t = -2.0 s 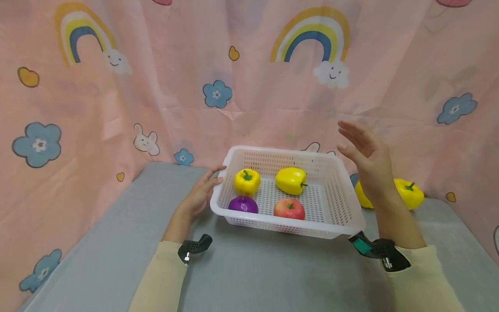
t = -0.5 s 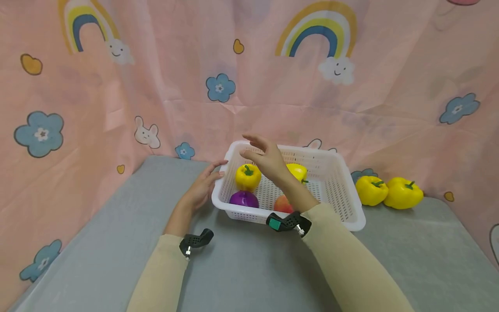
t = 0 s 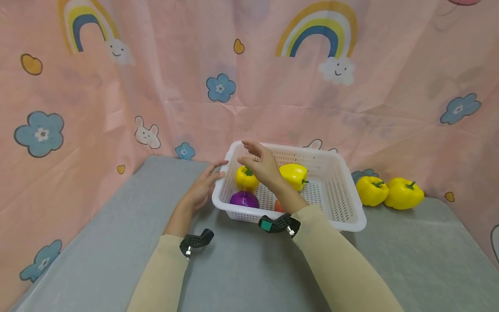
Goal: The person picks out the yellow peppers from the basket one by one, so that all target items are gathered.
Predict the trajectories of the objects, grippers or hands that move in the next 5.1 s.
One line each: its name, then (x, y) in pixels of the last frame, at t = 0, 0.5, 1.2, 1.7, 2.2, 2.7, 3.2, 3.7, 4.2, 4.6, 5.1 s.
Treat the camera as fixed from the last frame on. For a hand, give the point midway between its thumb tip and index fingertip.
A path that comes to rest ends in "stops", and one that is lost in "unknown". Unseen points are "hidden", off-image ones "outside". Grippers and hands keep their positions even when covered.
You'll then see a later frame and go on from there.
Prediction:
yellow bell pepper: (247, 178) (247, 178) (248, 177) (248, 177) (245, 171) (244, 167) (258, 157) (293, 155) (333, 164) (365, 172) (411, 182)
right hand: (248, 151) (250, 160) (250, 171) (250, 173) (248, 167) (247, 161) (263, 152) (301, 149) (342, 159) (376, 167) (424, 176)

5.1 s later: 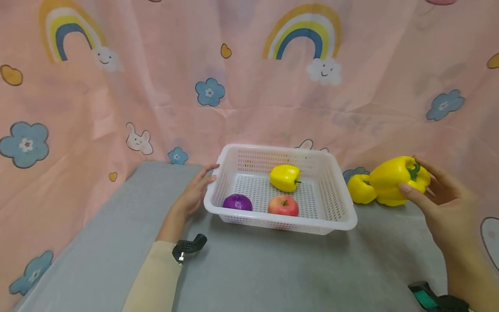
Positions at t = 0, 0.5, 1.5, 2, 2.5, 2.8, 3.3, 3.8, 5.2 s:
yellow bell pepper: (399, 179) (424, 181) (411, 199) (402, 210) (397, 215) stops
right hand: (411, 172) (438, 174) (421, 190) (411, 199) (411, 204) (413, 204) (412, 205) (415, 205) (419, 187)

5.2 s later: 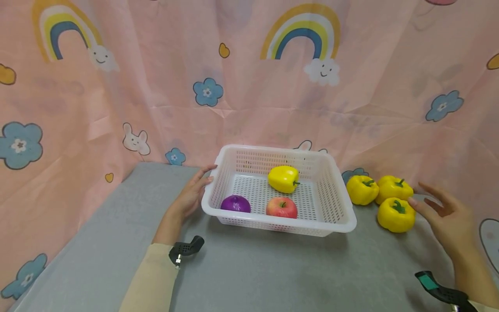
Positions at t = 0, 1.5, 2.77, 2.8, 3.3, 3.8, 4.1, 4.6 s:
right hand: (419, 188) (350, 165) (293, 160) (292, 161) (287, 161) (289, 170) (289, 174) (292, 177)

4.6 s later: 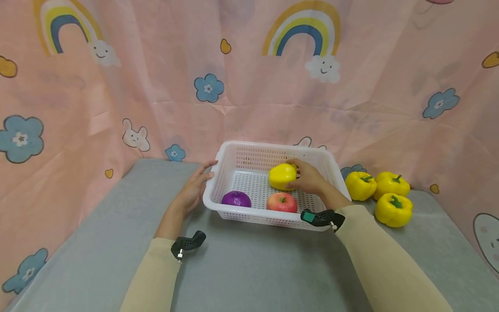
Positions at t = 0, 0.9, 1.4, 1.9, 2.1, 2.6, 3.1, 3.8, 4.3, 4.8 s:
yellow bell pepper: (283, 177) (279, 165) (279, 159) (290, 158) (295, 160) (311, 170) (335, 179) (376, 181) (378, 189) (373, 197)
right hand: (292, 173) (290, 160) (290, 152) (303, 150) (307, 155) (319, 170) (340, 174) (385, 175) (386, 182) (379, 190)

